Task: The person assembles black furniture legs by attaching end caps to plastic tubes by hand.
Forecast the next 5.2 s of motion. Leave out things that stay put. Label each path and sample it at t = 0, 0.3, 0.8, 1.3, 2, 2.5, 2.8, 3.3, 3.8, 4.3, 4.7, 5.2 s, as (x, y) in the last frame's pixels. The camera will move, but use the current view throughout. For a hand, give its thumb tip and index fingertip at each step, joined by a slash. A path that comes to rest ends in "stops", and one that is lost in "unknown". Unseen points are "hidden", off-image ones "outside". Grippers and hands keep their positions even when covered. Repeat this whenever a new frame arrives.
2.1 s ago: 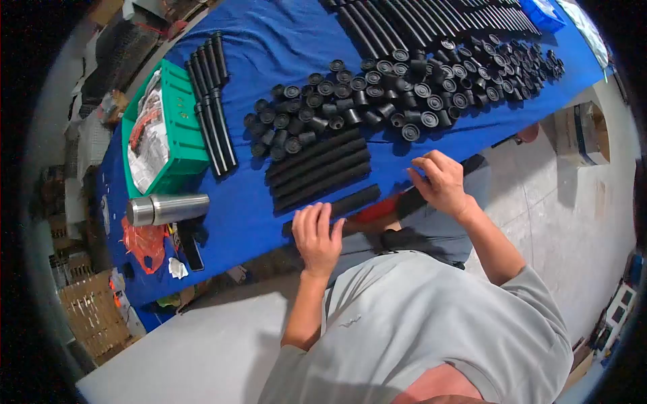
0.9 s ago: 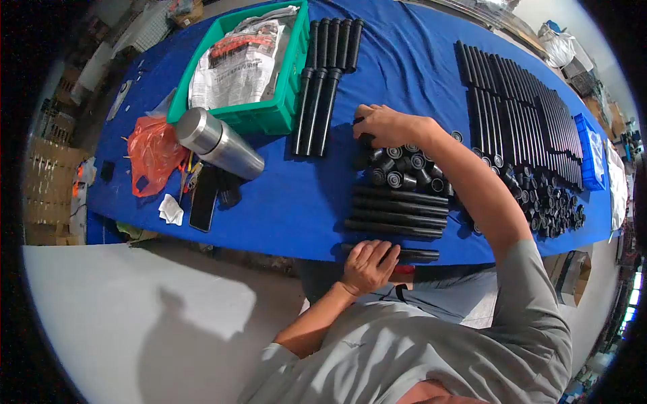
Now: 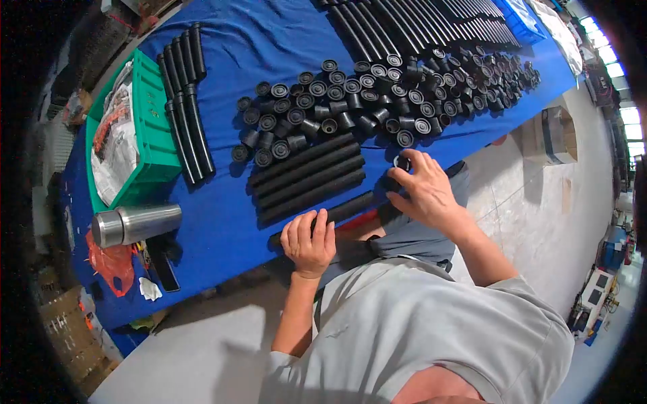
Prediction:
black round end cap: (402, 163) (389, 155) (384, 164) (379, 172) stops
black round end cap: (240, 154) (240, 154) (240, 154) (240, 154) (235, 151) (232, 151) (215, 142) (461, 57) hidden hidden hidden hidden
black round end cap: hidden hidden hidden hidden hidden hidden hidden (250, 120) (250, 120) (250, 120) (247, 113) (244, 100)
right hand: (394, 195)/(396, 173) (379, 186)/(377, 158) (351, 183)/(324, 156) (272, 161)/(245, 171) (256, 159)/(246, 161) (255, 157)/(248, 157) (245, 151)/(237, 149) (469, 85)/(458, 71) (465, 87)/(448, 63) (259, 130)/(230, 108) (260, 130)/(245, 115) (254, 115)/(247, 107)

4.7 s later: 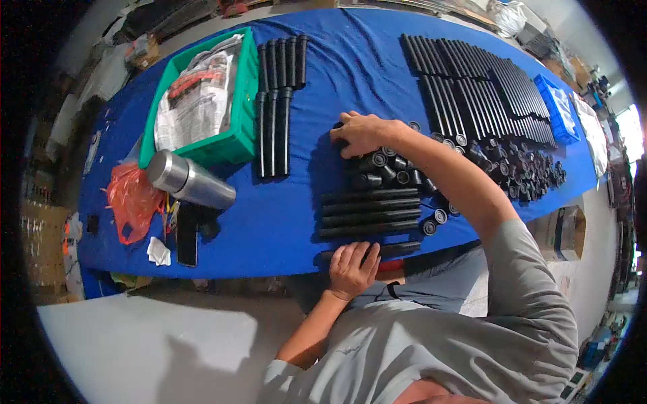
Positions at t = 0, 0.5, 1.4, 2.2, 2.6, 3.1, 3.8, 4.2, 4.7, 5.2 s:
black round end cap: (340, 138) (339, 126) (507, 157) (479, 144) (476, 144) hidden hidden hidden hidden hidden
black round end cap: hidden hidden (358, 182) (358, 182) (358, 182) (358, 182) (342, 169) (333, 161) (431, 144) (545, 161)
right hand: (347, 158)/(334, 139) (342, 143)/(337, 133) (504, 167)/(502, 156) (475, 148)/(478, 145) (476, 151)/(471, 140) (411, 173)/(383, 155) (355, 180)/(332, 173) (346, 174)/(328, 170) (438, 156)/(426, 136) (543, 169)/(544, 155)

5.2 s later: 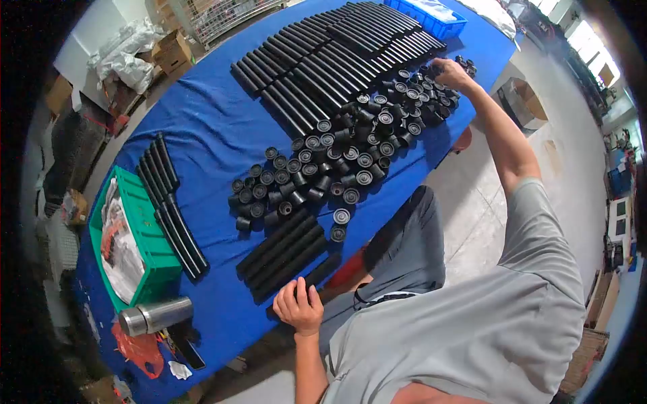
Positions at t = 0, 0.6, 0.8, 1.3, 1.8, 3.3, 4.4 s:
black round end cap: hidden hidden hidden hidden (241, 213) (423, 95) hidden
right hand: (436, 80)/(429, 66) (432, 90)/(415, 70) (424, 71)/(409, 52) (252, 226)/(215, 224) (257, 214)/(236, 216) (426, 106)/(417, 87) (263, 201)/(232, 202)

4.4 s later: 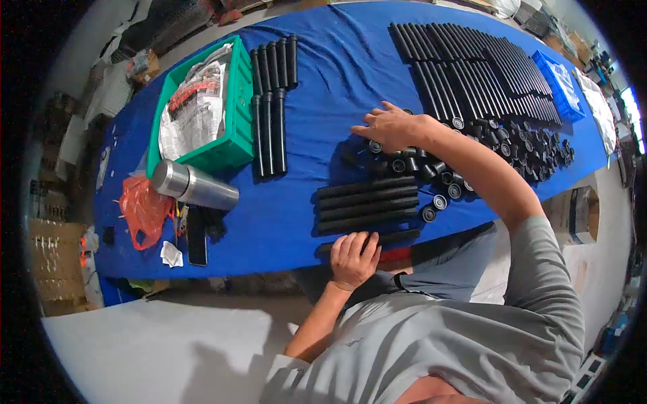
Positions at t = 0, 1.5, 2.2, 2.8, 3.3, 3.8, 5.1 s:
black round end cap: (350, 159) (347, 155) (494, 100) (520, 144) hidden hidden hidden
black round end cap: hidden hidden hidden hidden hidden (405, 166) (479, 207)
right hand: (384, 148)/(353, 131) (361, 160)/(343, 150) (491, 113)/(492, 91) (521, 153)/(522, 139) (522, 150)/(526, 138) (422, 166)/(413, 151) (476, 215)/(490, 199)

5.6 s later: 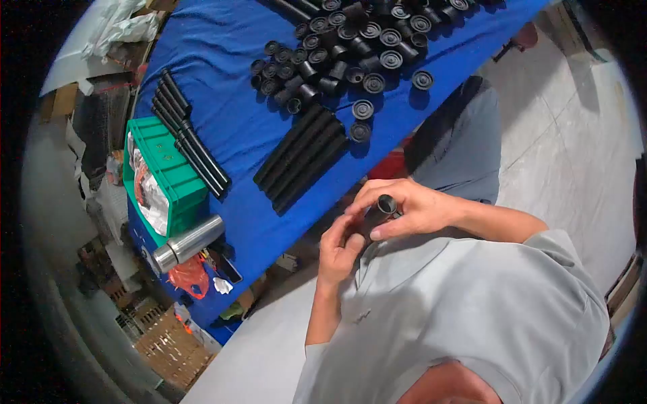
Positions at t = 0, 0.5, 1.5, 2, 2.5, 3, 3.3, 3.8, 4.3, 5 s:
black plastic tube: (374, 218) (378, 218) (349, 208) (371, 228) (343, 203) (329, 216) (315, 215) (317, 217) (310, 225) (309, 222)
black round end cap: (423, 80) (423, 80) (423, 80) (423, 80) (423, 80) (423, 80) (427, 78) (375, 191) (373, 199) (370, 196)
left hand: (363, 234)/(358, 217) (370, 229)/(380, 220) (357, 205)/(345, 191) (377, 248)/(373, 223) (344, 231)/(338, 222) (342, 226)/(331, 194) (322, 221)/(318, 197) (311, 228)/(310, 207) (327, 222)/(310, 205) (330, 212)/(316, 201)
right hand: (377, 244)/(351, 214) (387, 226)/(379, 213) (379, 215)/(362, 194) (386, 230)/(375, 215) (377, 188)/(371, 187) (395, 158)/(400, 128) (428, 100)/(413, 76) (378, 207)/(361, 184) (376, 213)/(359, 189) (372, 208)/(357, 186)

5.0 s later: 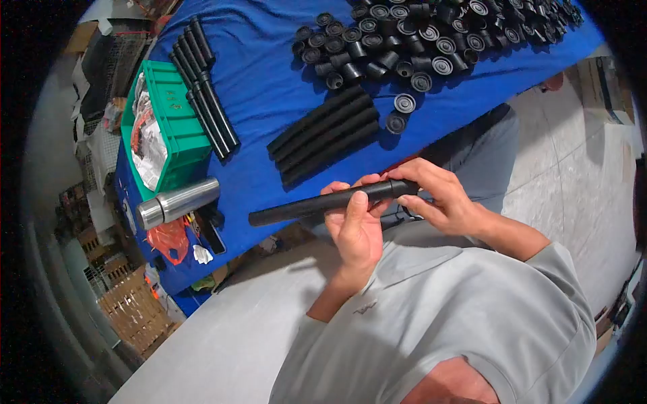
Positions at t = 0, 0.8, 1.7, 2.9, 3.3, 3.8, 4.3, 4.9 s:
black plastic tube: (328, 202) (334, 187) (335, 184) (317, 195) (320, 184) (315, 194) stops
black round end cap: (404, 188) (425, 189) (422, 186) (404, 201) (398, 189) (396, 198) (402, 197) (402, 204)
left hand: (357, 196)/(343, 181) (313, 187)/(311, 173) (315, 184)/(304, 168) (270, 178)/(295, 194) (275, 175)/(301, 172) (285, 176)/(307, 195) (278, 166)/(303, 180) (281, 177)/(306, 193)
right hand: (403, 200)/(393, 175) (402, 204)/(402, 176) (402, 205)/(400, 175) (385, 220)/(378, 192) (389, 203)/(382, 173) (385, 213)/(379, 191) (389, 205)/(385, 181) (392, 225)/(383, 202)

